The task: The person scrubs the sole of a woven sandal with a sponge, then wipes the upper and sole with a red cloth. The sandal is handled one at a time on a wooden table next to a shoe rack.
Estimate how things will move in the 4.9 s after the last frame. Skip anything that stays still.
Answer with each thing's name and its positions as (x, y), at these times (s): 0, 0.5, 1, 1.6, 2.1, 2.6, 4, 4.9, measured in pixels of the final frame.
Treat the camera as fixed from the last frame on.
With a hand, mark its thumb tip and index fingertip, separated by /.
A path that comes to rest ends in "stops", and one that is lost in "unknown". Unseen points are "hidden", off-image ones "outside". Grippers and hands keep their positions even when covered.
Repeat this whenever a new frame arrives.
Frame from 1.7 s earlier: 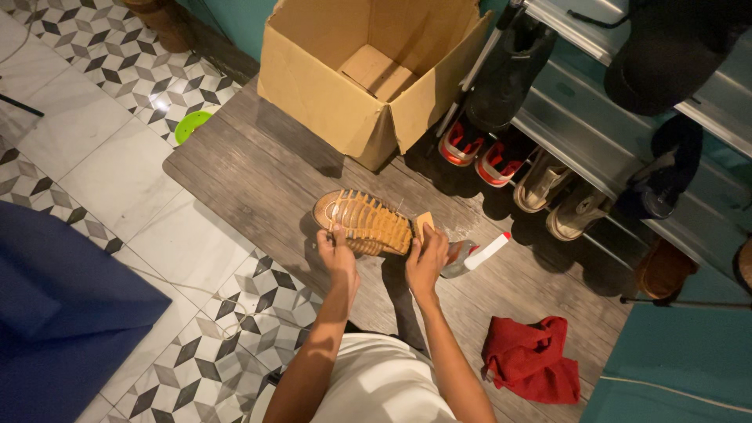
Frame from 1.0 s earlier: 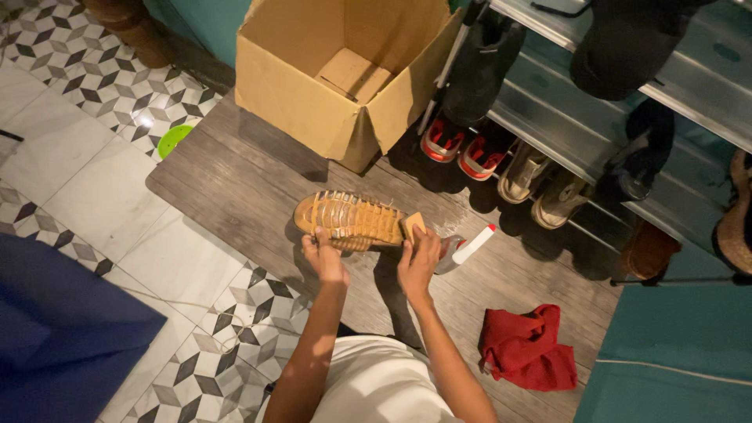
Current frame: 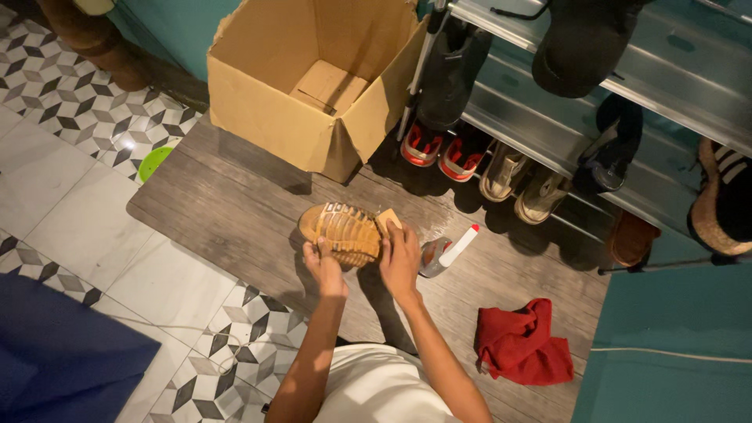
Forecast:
tan woven slide sandal: (343, 233) (347, 218) (349, 206) (344, 204) (348, 202) (344, 203) (358, 224) (349, 206)
wooden scrub brush: (389, 223) (389, 223) (388, 209) (383, 221) (387, 206) (384, 213) hidden hidden
left hand: (320, 240)/(322, 238) (325, 215)/(324, 209) (325, 203)/(327, 196) (322, 186)/(323, 176) (329, 186)/(333, 184) (324, 183)/(330, 180) (332, 189)/(333, 181) (289, 189)/(302, 172)
right hand: (388, 240)/(390, 221) (388, 235)/(394, 219) (386, 220)/(393, 203) (379, 226)/(390, 213) (382, 211)/(392, 198) (383, 216)/(389, 201) (379, 243)/(380, 240) (390, 230)/(403, 215)

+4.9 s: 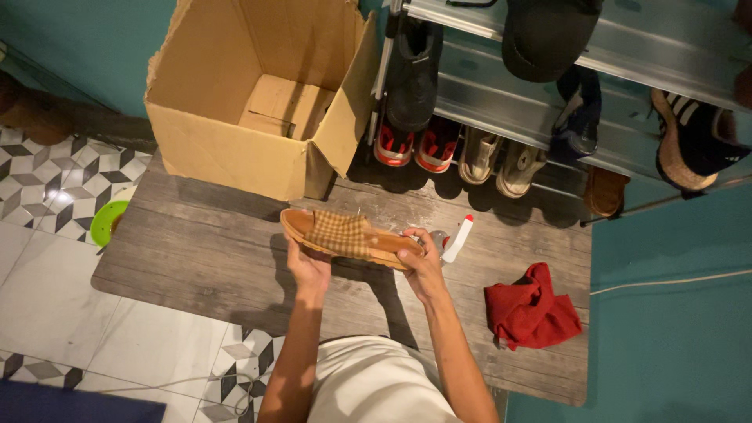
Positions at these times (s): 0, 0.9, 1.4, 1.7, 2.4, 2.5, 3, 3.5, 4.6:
tan woven slide sandal: (351, 239) (414, 234) (490, 252) (522, 268) (562, 285) (562, 286) (557, 287) (546, 293) (534, 274)
red cloth: (531, 309) (531, 309) (531, 309) (531, 309) (531, 309) (531, 309) (531, 309) (558, 332) (571, 337)
left hand: (287, 238)/(294, 215) (337, 228)/(354, 206) (415, 233)/(436, 215) (453, 243)/(470, 226) (514, 274)/(522, 255) (518, 281)/(519, 260) (515, 274)/(527, 262) (515, 275)/(505, 272) (513, 263)/(506, 256)
right hand: (400, 253)/(407, 233) (480, 264)/(484, 229) (559, 294)/(562, 260) (588, 315)/(587, 284) (630, 329)/(624, 302) (634, 333)/(625, 304) (577, 327)/(574, 319) (543, 319)/(549, 309) (573, 318)/(568, 304)

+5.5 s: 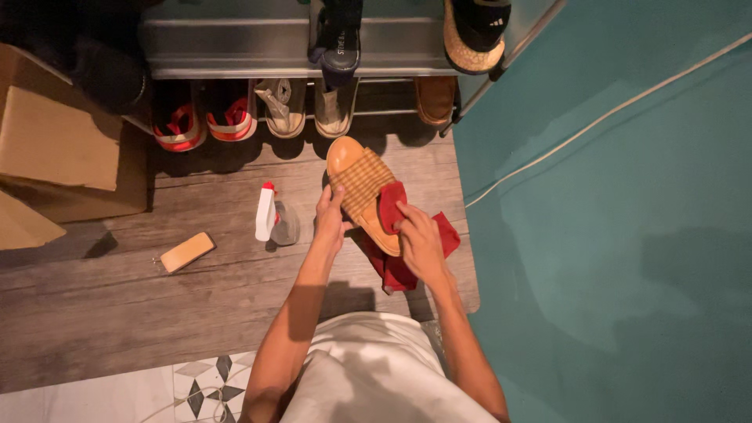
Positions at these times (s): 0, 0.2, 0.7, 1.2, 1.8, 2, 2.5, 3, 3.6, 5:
tan woven slide sandal: (368, 195) (366, 197) (366, 194) (367, 194) (352, 184) (348, 182) (345, 186) (356, 190) (356, 194) (350, 189)
red cloth: (405, 241) (403, 243) (406, 241) (410, 241) (401, 248) (399, 246) (400, 248) (398, 249) stops
left hand: (341, 186)/(346, 180) (338, 186)/(343, 182) (343, 189)/(344, 177) (342, 188)/(345, 176) (327, 187)/(327, 176) (323, 187)/(324, 176) (319, 188)/(319, 177) (330, 186)/(329, 172) (329, 187)/(328, 175) (323, 186)/(318, 172)
right hand: (404, 234)/(399, 228) (395, 239)/(392, 235) (389, 246)/(385, 240) (383, 242)/(376, 218) (396, 238)/(395, 220) (396, 226)/(397, 211) (391, 222)/(391, 213) (385, 221)/(385, 212) (386, 224)/(390, 217) (383, 228)/(394, 222)

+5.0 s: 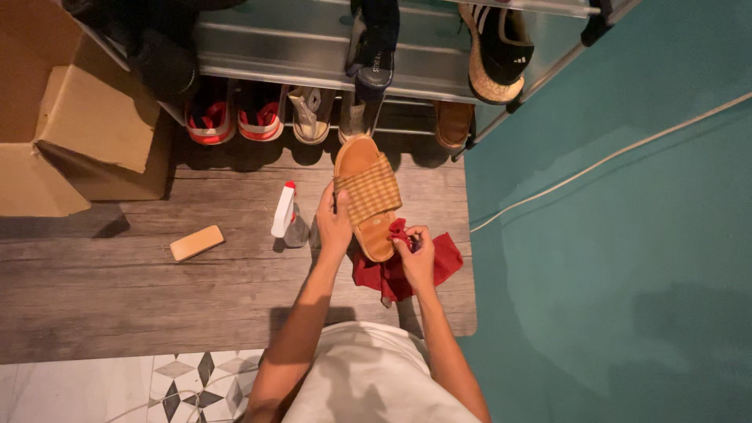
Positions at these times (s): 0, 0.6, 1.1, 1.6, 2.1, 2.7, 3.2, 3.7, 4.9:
red cloth: (404, 263) (406, 263) (405, 261) (406, 262) (405, 262) (409, 260) (408, 258) (413, 253) (413, 250)
left hand: (343, 192)/(339, 178) (353, 195)/(344, 183) (335, 188)/(331, 177) (348, 196)/(344, 181) (341, 187)/(336, 174) (374, 214)/(359, 190) (370, 218)/(343, 182) (359, 205)/(360, 197) (360, 210)/(352, 200)
right hand: (395, 239)/(407, 234) (397, 232)/(408, 228) (394, 237)/(406, 233) (393, 231)/(404, 225) (396, 240)/(402, 229) (402, 228)/(409, 218) (388, 231)/(399, 216) (384, 247)/(384, 223) (414, 228)/(413, 206)

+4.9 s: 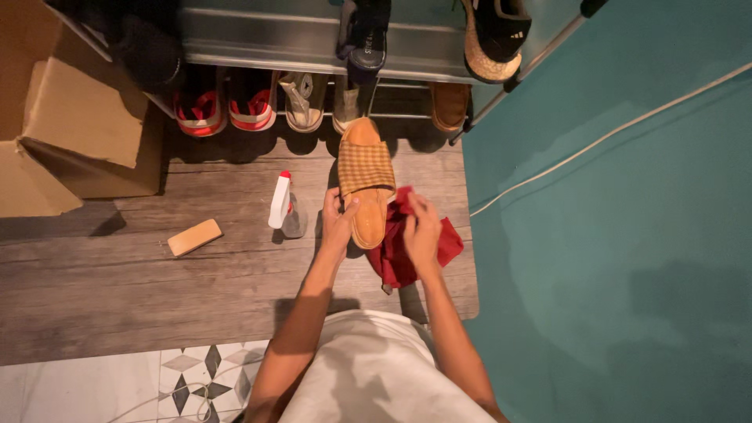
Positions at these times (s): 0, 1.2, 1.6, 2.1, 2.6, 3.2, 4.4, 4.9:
tan woven slide sandal: (367, 182) (376, 188) (373, 182) (380, 189) (378, 184) (366, 174) (384, 178) (387, 175)
red cloth: (411, 239) (416, 233) (407, 211) (408, 219) (409, 219) (409, 221) (403, 236) (402, 232)
left hand: (357, 199)/(349, 190) (368, 206)/(358, 193) (363, 207)/(356, 189) (363, 207)/(359, 189) (361, 205)/(356, 186) (351, 199)/(349, 182) (368, 208)/(361, 187) (366, 202)/(362, 182)
right hand: (412, 215)/(411, 193) (407, 215)/(414, 208) (387, 229)/(385, 210) (383, 241)/(375, 229) (387, 229)/(382, 213) (391, 230)/(387, 216) (381, 211)/(381, 199) (386, 232)/(378, 215)

